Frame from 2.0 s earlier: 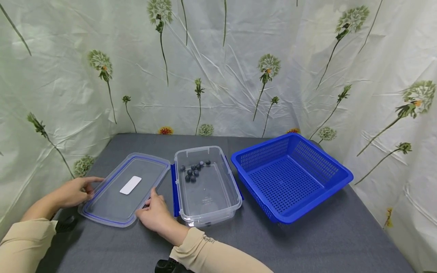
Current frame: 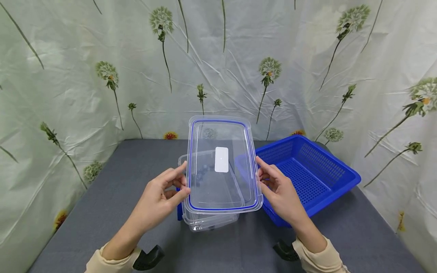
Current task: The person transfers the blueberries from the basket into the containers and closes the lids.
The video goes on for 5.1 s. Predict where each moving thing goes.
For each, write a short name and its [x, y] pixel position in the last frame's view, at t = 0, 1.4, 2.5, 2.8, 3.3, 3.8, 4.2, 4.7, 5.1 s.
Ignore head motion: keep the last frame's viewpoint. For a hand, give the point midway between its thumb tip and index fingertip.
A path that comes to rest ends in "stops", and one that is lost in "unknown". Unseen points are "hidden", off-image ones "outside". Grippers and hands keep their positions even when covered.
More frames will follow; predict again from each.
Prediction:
clear plastic lid with blue seal: [221, 163] [219, 147] [208, 159] [207, 166] [206, 177] [207, 179] [205, 180] [199, 181] [199, 181]
clear plastic container with blue latches: [209, 191] [209, 191] [209, 191] [209, 191] [209, 191] [208, 190] [206, 190] [199, 190] [199, 191]
left hand: [187, 177] [180, 164] [178, 167] [178, 171] [178, 182] [180, 187] [177, 187] [170, 184] [171, 185]
right hand: [254, 170] [251, 145] [235, 156] [230, 163] [222, 175] [219, 179] [217, 182] [216, 185] [217, 189]

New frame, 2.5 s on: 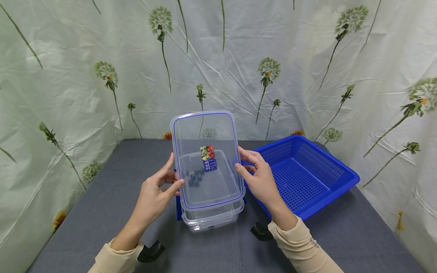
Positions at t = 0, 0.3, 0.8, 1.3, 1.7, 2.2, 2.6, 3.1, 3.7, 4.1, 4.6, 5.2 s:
clear plastic lid with blue seal: [208, 159] [206, 166] [206, 177] [206, 179] [205, 180] [199, 181] [199, 182] [199, 182] [199, 182] [199, 180] stops
clear plastic container with blue latches: [208, 191] [208, 191] [208, 191] [207, 190] [206, 190] [199, 190] [199, 191] [199, 191] [199, 191] [199, 189] stops
left hand: [177, 167] [178, 172] [177, 182] [179, 187] [177, 187] [170, 184] [170, 185] [169, 184] [169, 191] [168, 187] [171, 182] [170, 180]
right hand: [235, 156] [229, 163] [221, 175] [218, 179] [217, 182] [215, 185] [216, 189] [222, 188] [222, 192] [224, 186] [224, 181] [225, 180]

